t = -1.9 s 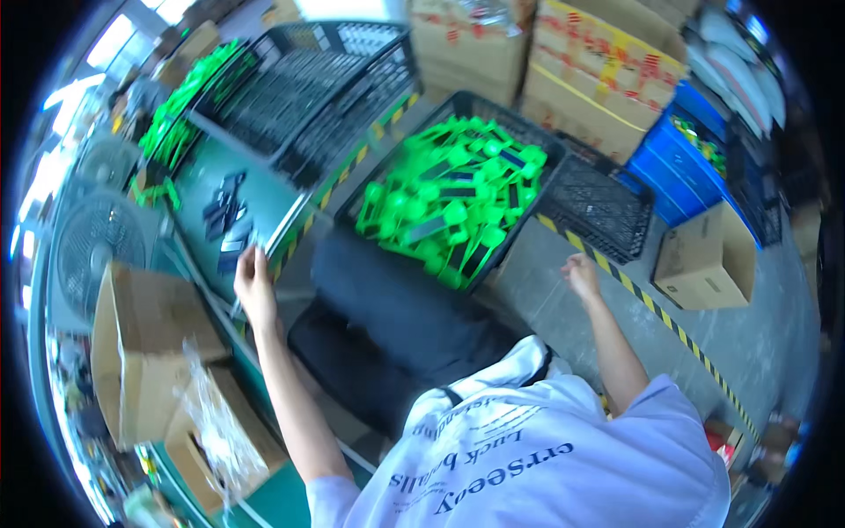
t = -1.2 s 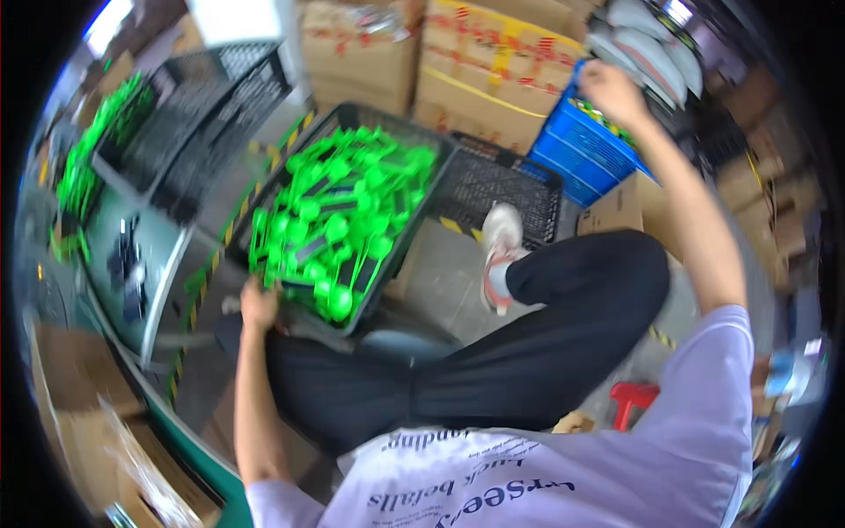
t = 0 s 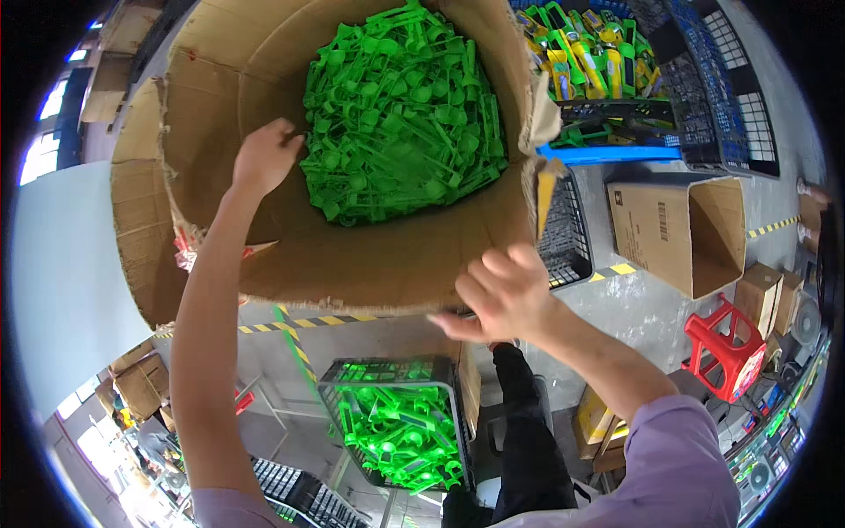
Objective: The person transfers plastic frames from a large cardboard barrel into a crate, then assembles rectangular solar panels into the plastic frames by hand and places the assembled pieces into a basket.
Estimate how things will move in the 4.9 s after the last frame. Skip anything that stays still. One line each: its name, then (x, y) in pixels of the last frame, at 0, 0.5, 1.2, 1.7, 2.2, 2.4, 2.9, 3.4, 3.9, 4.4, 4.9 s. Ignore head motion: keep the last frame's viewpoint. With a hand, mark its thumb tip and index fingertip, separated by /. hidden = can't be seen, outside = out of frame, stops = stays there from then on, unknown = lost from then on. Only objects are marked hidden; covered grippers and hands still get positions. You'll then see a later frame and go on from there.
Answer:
large cardboard barrel with yellow tape: (363, 145) (410, 204) (414, 222) (411, 202) (392, 175) (398, 179) (398, 190) (408, 213) (443, 237) (446, 251) (447, 246)
bunch of green plastic frames: hidden hidden (335, 172) (326, 183) (148, 186) (68, 355) (267, 522) hidden hidden hidden hidden
left hand: (300, 138)/(287, 126) (348, 185)/(312, 156) (339, 193)/(337, 159) (334, 192)/(327, 169) (138, 222)/(129, 202) (72, 378)/(62, 363) (251, 518)/(261, 523) (170, 370)/(154, 362) (382, 175)/(341, 191) (412, 177)/(365, 178) (411, 186)/(382, 181)
right hand: (437, 312)/(485, 303) (476, 391)/(486, 344) (472, 386)/(483, 342) (472, 378)/(492, 352) (470, 349)/(492, 342) (475, 335)/(488, 322) (472, 315)/(484, 306) (475, 354)/(490, 346) (477, 407)/(498, 380) (480, 411)/(498, 382) (482, 404)/(499, 378)

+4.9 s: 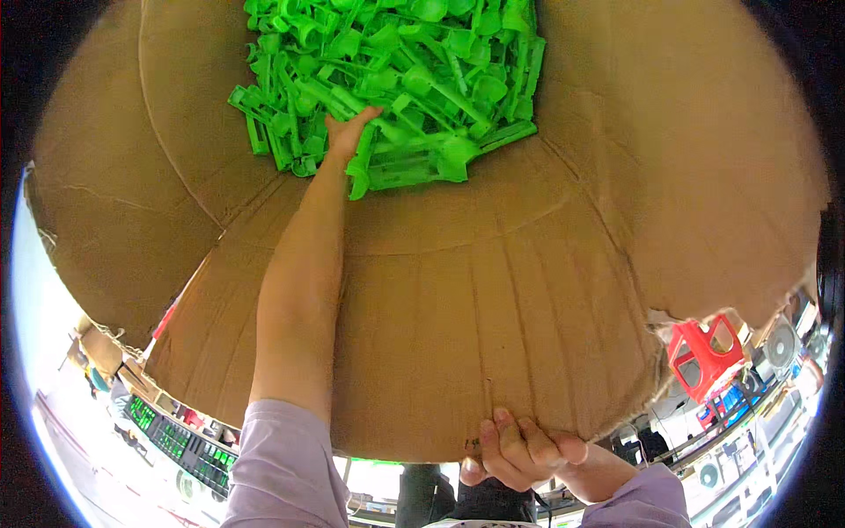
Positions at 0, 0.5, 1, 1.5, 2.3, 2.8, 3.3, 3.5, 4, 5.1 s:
large cardboard barrel with yellow tape: (422, 198) (306, 116) (265, 118) (248, 178) (330, 150) (436, 179) (434, 185) (439, 184) (338, 135) (234, 182)
bunch of green plastic frames: (357, 132) (259, 113) hidden outside hidden hidden hidden hidden hidden hidden
bunch of green plastic frames: hidden hidden hidden hidden hidden hidden (357, 80) (356, 93) (290, 97) (233, 506)
left hand: (381, 111)/(343, 103) (248, 62)/(257, 60) unknown
right hand: (465, 469)/(491, 431) (463, 425)/(485, 411) (470, 392)/(500, 418) (462, 383)/(499, 399) (468, 416)/(495, 433) (460, 460)/(480, 434) (457, 454)/(472, 429) (461, 455)/(476, 434) (465, 431)/(480, 418) (456, 399)/(482, 409)

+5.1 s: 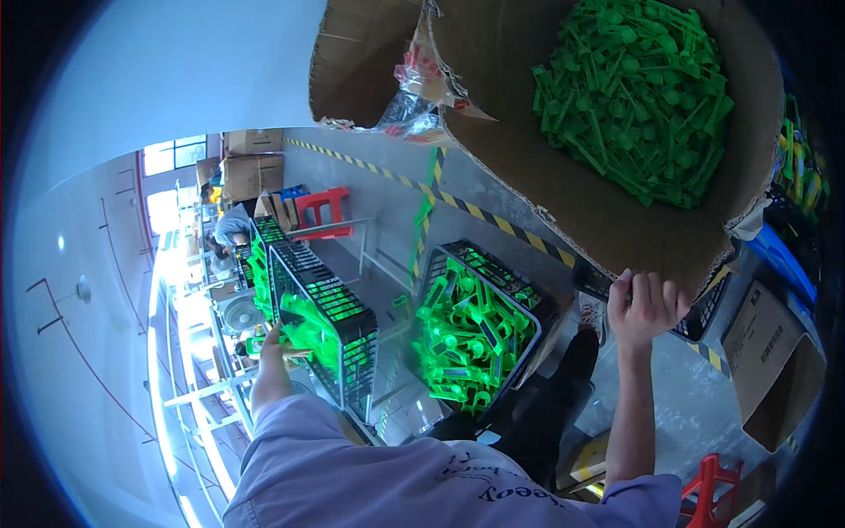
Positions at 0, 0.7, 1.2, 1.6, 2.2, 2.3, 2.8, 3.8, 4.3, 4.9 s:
large cardboard barrel with yellow tape: (614, 132) (626, 137) (646, 195) (667, 214) (653, 214) (655, 214) (652, 213) (631, 132) (624, 159) (615, 164)
bunch of green plastic frames: hidden hidden hidden hidden hidden hidden (659, 203) (568, 49) (231, 246) (315, 339)
left hand: (275, 302)/(280, 309) (341, 125)/(340, 135) (659, 208)/(663, 155) (624, 202)/(652, 182) (637, 211)/(656, 176) (638, 211)/(657, 176) (649, 216)/(653, 185) (548, 71)/(543, 53) (220, 238)/(229, 232) (265, 272)/(265, 274)
right hand: (635, 272)/(637, 294) (609, 306)/(614, 321) (588, 352)/(602, 350) (592, 348)/(603, 348) (589, 353)/(602, 352) (591, 351)/(604, 349) (591, 347)/(600, 352) (610, 307)/(614, 327) (628, 287)/(631, 306) (623, 296)/(625, 314)

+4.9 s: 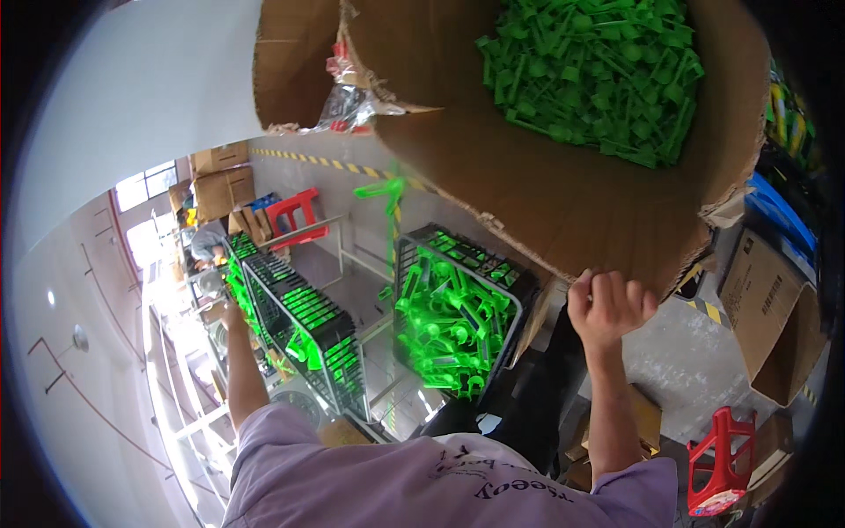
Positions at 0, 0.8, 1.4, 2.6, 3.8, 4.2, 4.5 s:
large cardboard barrel with yellow tape: (568, 125) (614, 155) (613, 173) (608, 148) (564, 132) (565, 131) (567, 122)
bunch of green plastic frames: hidden hidden hidden (559, 65) (234, 321) hidden hidden
left hand: (243, 292)/(243, 293) (595, 82)/(553, 40) (581, 71)/(542, 36) (557, 78)/(546, 57) (266, 335)/(268, 333) (271, 310)/(271, 306) (274, 173)/(269, 166)
right hand: (596, 272)/(601, 291) (559, 343)/(577, 338) (553, 351)/(571, 336) (563, 333)/(579, 329) (600, 275)/(603, 300) (604, 282)/(605, 302) (569, 308)/(576, 313)

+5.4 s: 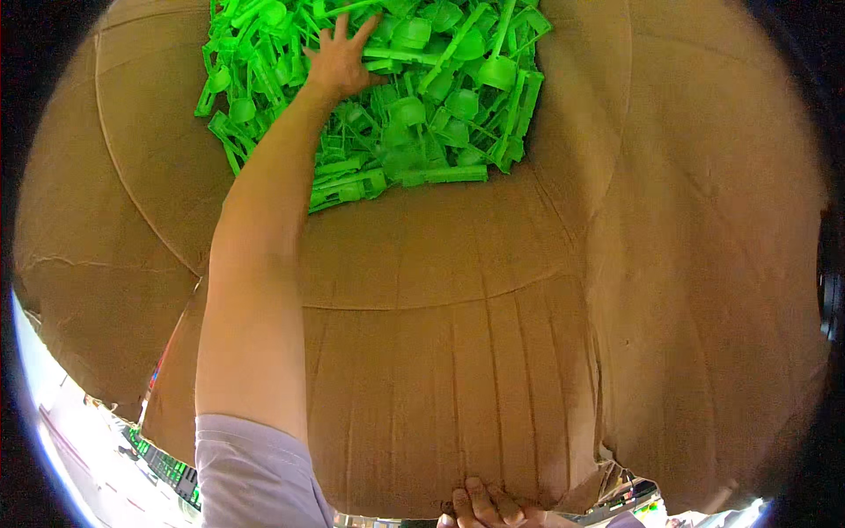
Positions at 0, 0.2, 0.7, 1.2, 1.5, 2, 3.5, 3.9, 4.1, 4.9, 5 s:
large cardboard barrel with yellow tape: (409, 218) (390, 207) (320, 164) (226, 166) (188, 267) (213, 238) (354, 251) (353, 241) (343, 230) (122, 143) (81, 142)
bunch of green plastic frames: hidden (381, 63) (355, 101) hidden hidden hidden hidden hidden hidden hidden hidden
left hand: (372, 72)/(379, 17) (370, 79)/(378, 29) (354, 150)/(338, 101) unknown
right hand: (438, 515)/(440, 505) (436, 511)/(440, 498) (433, 497)/(453, 481) (439, 486)/(462, 490) (443, 482)/(468, 488) (426, 484)/(448, 497) (421, 511)/(440, 500) (427, 512)/(443, 501) (427, 502)/(441, 492) (421, 480)/(445, 497) (414, 485)/(442, 497)

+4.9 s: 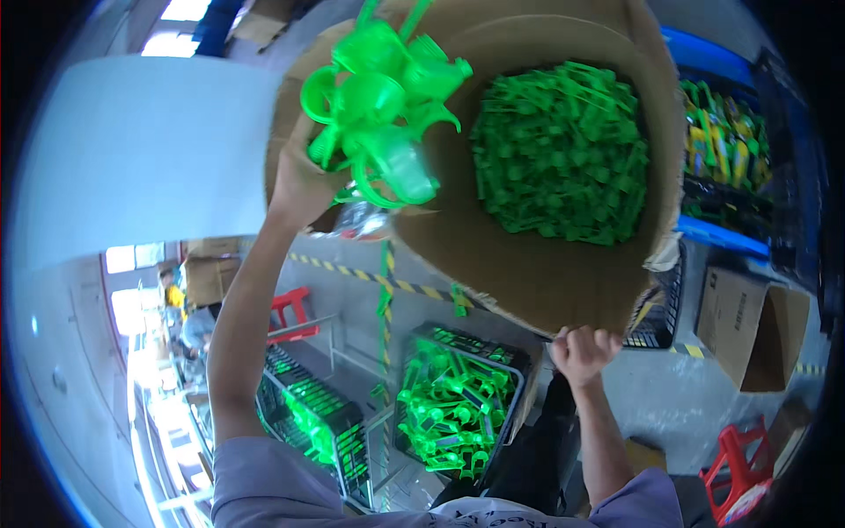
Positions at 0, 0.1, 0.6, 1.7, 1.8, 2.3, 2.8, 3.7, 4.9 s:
large cardboard barrel with yellow tape: (535, 165) (530, 155) (501, 138) (504, 256) stops
bunch of green plastic frames: (379, 112) (269, 132) (166, 428) (314, 488) (314, 488) hidden hidden hidden hidden
green plastic frame: hidden hidden hidden hidden hidden (316, 438) (373, 495) (362, 493) (357, 506)
left hand: (362, 167)/(338, 105) (273, 200)/(244, 150) (198, 439)/(183, 432) (358, 515)/(354, 509) (378, 504)/(376, 498) (392, 493)/(386, 486) (369, 494)/(374, 490) (364, 497)/(365, 492) (364, 501)/(366, 499)
right hand: (567, 330)/(573, 346) (569, 320)/(574, 338) (583, 275)/(595, 280) (453, 526)/(458, 524) outside/(418, 526) (321, 443)/(323, 435) (371, 497)/(368, 492) (349, 503)/(342, 500) (355, 511)/(347, 513)

